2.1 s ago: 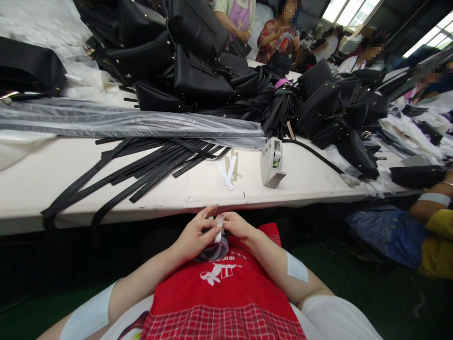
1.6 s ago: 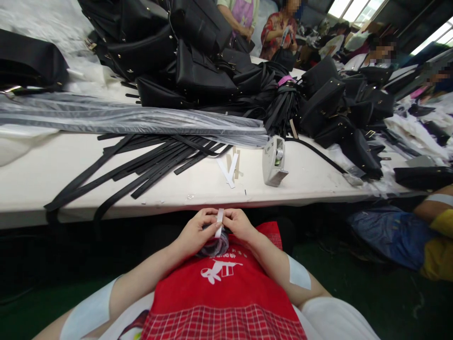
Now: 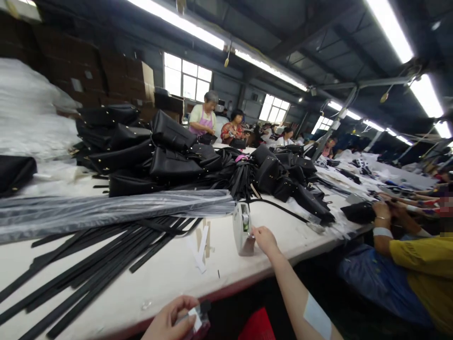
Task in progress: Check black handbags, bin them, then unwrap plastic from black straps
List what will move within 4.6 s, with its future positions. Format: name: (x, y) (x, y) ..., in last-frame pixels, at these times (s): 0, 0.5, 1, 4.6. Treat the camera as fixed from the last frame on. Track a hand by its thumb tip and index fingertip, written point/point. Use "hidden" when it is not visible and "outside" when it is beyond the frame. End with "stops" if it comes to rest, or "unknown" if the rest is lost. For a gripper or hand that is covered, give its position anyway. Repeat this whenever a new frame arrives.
black strap in clear plastic sleeve: (200, 321) (199, 298) (195, 291) (243, 321)
white paper band: (195, 317) (200, 300) (198, 290) hidden
piece of clear tape: (251, 234) (251, 259) (203, 294) hidden
left hand: (198, 311)/(198, 312) (204, 294)/(202, 289) (200, 293)/(199, 283) outside
right hand: (251, 228)/(250, 234) (251, 255)/(250, 263) (202, 300)/(203, 313) (258, 253)/(251, 256)

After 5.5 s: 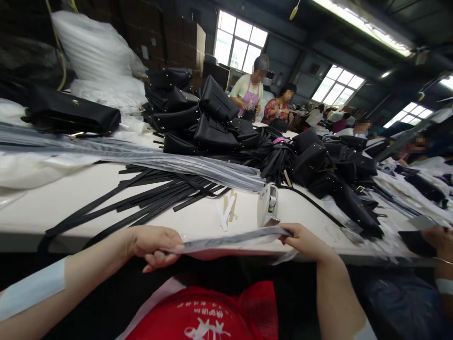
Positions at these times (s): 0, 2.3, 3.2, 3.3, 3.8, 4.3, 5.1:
black strap in clear plastic sleeve: (226, 243) (209, 217) (220, 228) (211, 211) (223, 230) (205, 199) (222, 239)
left hand: (183, 243)/(163, 260) (215, 220)/(217, 218) (215, 210)/(214, 236) (206, 191)/(215, 207) (221, 227)/(215, 248) (199, 184)/(210, 192) (222, 229)/(218, 251)
right hand: (280, 240)/(273, 242) (213, 266)/(205, 273) (227, 240)/(224, 220) (222, 241)/(215, 231) (239, 219)/(237, 224) (209, 242)/(207, 250) (234, 231)/(232, 219)

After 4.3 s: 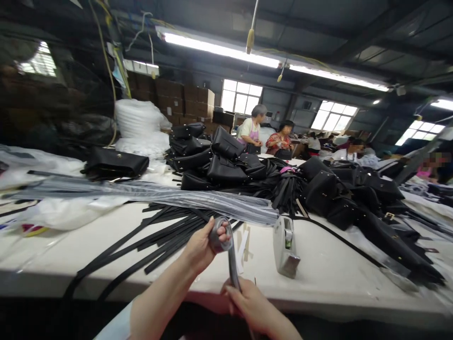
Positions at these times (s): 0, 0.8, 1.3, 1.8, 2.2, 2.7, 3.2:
black strap in clear plastic sleeve: (222, 236) (239, 280) outside outside (218, 337) stops
white paper strip: (240, 250) (240, 250) (240, 250) (240, 250) (233, 238) (237, 310) (238, 317)
left hand: (216, 221)/(226, 229) (239, 268)/(237, 296) (235, 306)/(239, 307) (232, 307)/(233, 322) (226, 301)/(228, 315) (226, 298)/(228, 316) (228, 302)/(231, 315)
right hand: (227, 284)/(225, 295) (251, 270)/(248, 256) (232, 321)/(235, 320) (234, 251)/(238, 246) (242, 244)/(239, 248) outside/(240, 321) (237, 336)/outside

